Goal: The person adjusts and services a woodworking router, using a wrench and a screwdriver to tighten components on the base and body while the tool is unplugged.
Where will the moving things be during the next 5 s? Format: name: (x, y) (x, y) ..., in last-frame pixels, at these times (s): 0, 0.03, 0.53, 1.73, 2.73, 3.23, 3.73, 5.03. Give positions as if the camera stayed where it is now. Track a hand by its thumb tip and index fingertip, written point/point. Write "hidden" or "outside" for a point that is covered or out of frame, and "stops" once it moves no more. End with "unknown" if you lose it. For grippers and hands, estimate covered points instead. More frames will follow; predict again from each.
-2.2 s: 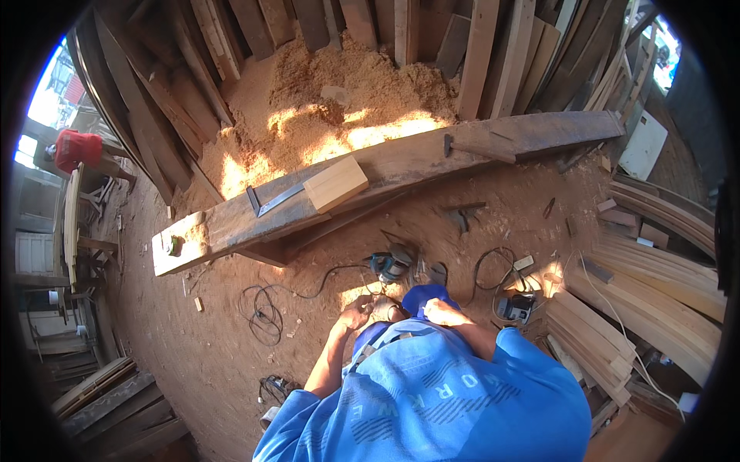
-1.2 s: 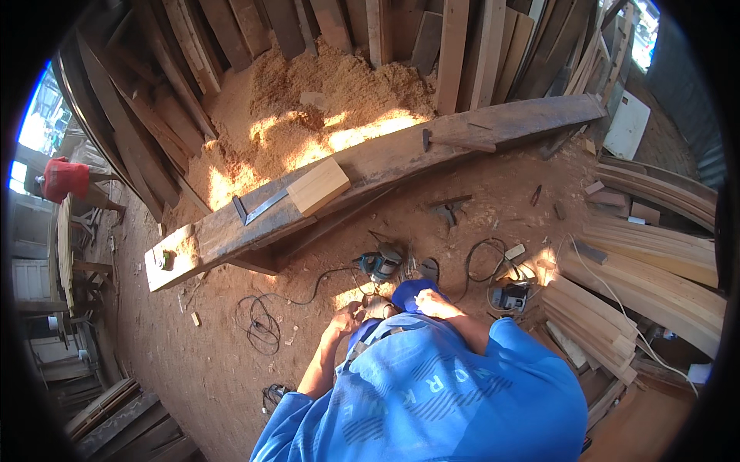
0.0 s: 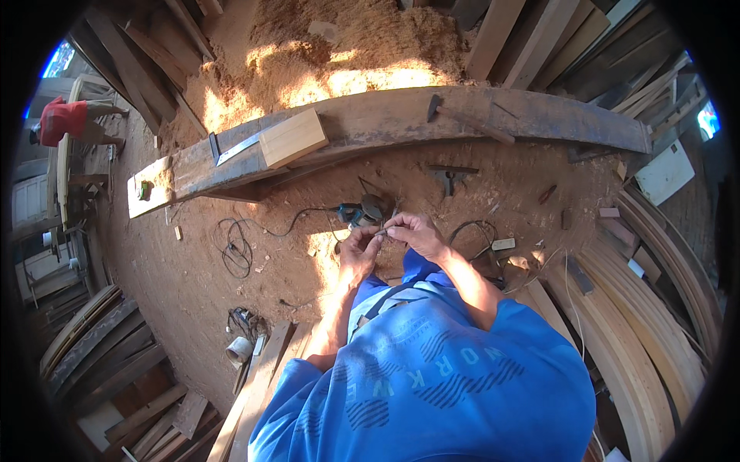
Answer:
small metal router bit: (382, 233) (385, 232) (381, 238) (384, 205) (373, 200) (362, 203) (360, 207) hidden
left hand: (380, 239)/(377, 230) (382, 238)/(379, 230) (374, 245)/(375, 242) (358, 236)/(345, 233) (334, 201)/(330, 198) (322, 200)/(314, 199) (322, 208)/(313, 207) (371, 218)/(367, 210)
right hand: (391, 231)/(386, 229) (394, 229)/(389, 229) (386, 231)/(386, 235) (388, 207)/(388, 205) (376, 198)/(376, 196) (364, 201)/(364, 199) (360, 207)/(360, 206) (377, 205)/(381, 205)

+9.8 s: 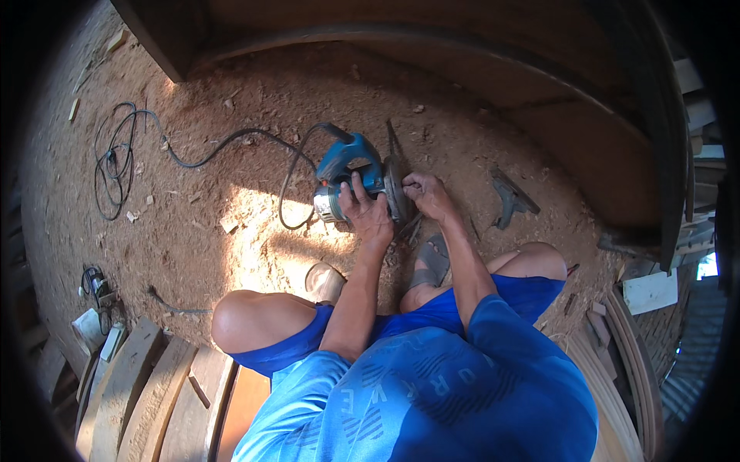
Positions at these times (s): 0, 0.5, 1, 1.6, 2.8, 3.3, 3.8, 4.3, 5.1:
teal and silver wood router: (360, 182) (356, 185) (357, 178) (360, 182) (516, 178) (505, 169) (511, 167) (522, 178) (537, 199)
left hand: (382, 198)/(381, 194) (381, 201)/(378, 201) (371, 206)/(371, 199) (327, 152)/(309, 148) (358, 123)/(366, 122) (391, 133)/(369, 129) (401, 123)/(379, 118) (436, 116)/(415, 117) (473, 137)/(455, 118)
right hand: (405, 191)/(401, 185) (411, 189)/(409, 182) (406, 189)/(400, 188) (409, 175)/(402, 177) (626, 141)/(586, 156) (614, 134)/(576, 144) (629, 148)/(580, 131) (636, 156)/(591, 123) (644, 186)/(611, 149)

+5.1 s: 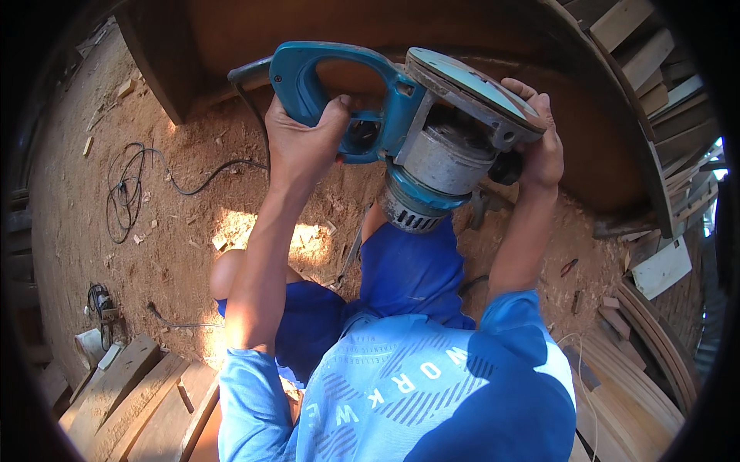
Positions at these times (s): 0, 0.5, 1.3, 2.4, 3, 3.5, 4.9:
teal and silver wood router: (430, 136) (442, 143) (435, 140) (442, 144) (442, 142) (438, 143) (396, 142)
left hand: (347, 97)/(337, 92) (355, 97)/(348, 90) (371, 86)/(355, 84) (355, 105)/(341, 109) (352, 106)/(338, 110) (342, 119)/(333, 109) unknown
right hand: (547, 95)/(506, 83) (529, 90)/(512, 68) (512, 85)/(499, 80) (506, 95)/(490, 92) (517, 73)/(479, 41) (514, 68)/(470, 39) (471, 162)/(463, 139)

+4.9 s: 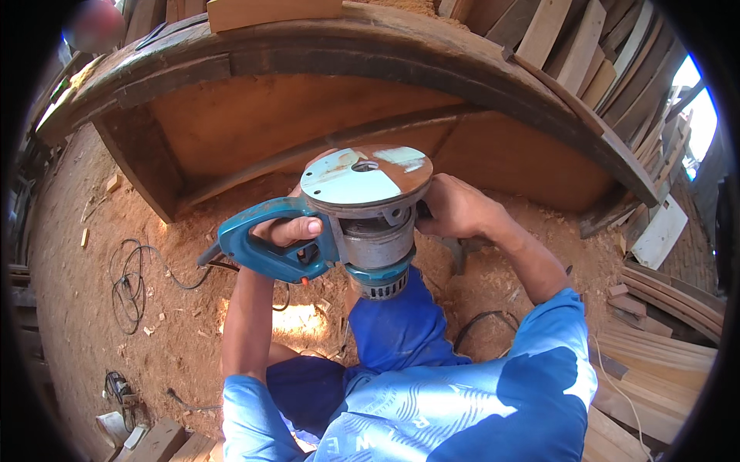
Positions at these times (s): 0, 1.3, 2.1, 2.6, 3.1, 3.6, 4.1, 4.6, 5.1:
teal and silver wood router: (360, 225) hidden (364, 233) (367, 239) (367, 238) (366, 240) (360, 234) stops
right hand: (428, 227)/(418, 207) (454, 187)/(448, 173) (453, 78)/(486, 121) (470, 64)/(494, 115) (447, 100)/(482, 142) (421, 125)/(458, 158) (411, 159)/(398, 153) (366, 164)/(364, 160) (367, 155)/(370, 156)

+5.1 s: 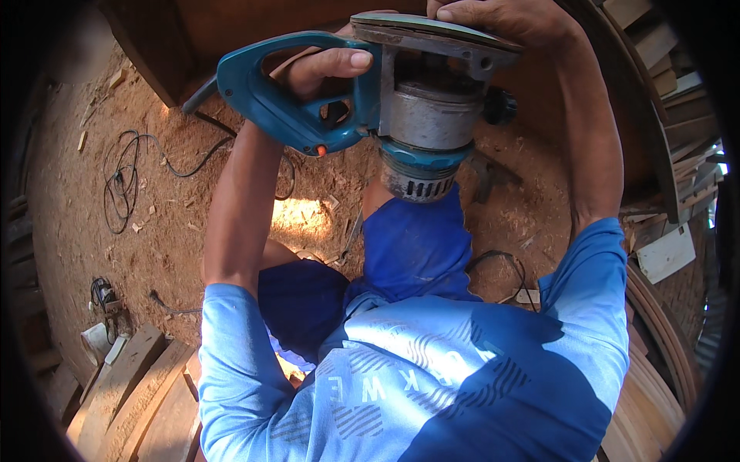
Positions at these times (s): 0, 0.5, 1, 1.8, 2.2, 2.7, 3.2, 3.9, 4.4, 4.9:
teal and silver wood router: (410, 104) (416, 104) (411, 99) (411, 91) (415, 89) stops
left hand: (367, 62)/(392, 19) (368, 72)/(393, 16) (362, 85)/(390, 19) (367, 91)/(390, 16) (378, 87)/(400, 9) (386, 80)/(405, 10) (395, 68)/(407, 11) stops
right hand: (437, 19)/(437, 24) (436, 19)/(434, 24) (481, 25)/(461, 20) (461, 105)/(470, 56) (460, 107)/(476, 59) (463, 101)/(506, 66) (467, 94)/(505, 64) stops

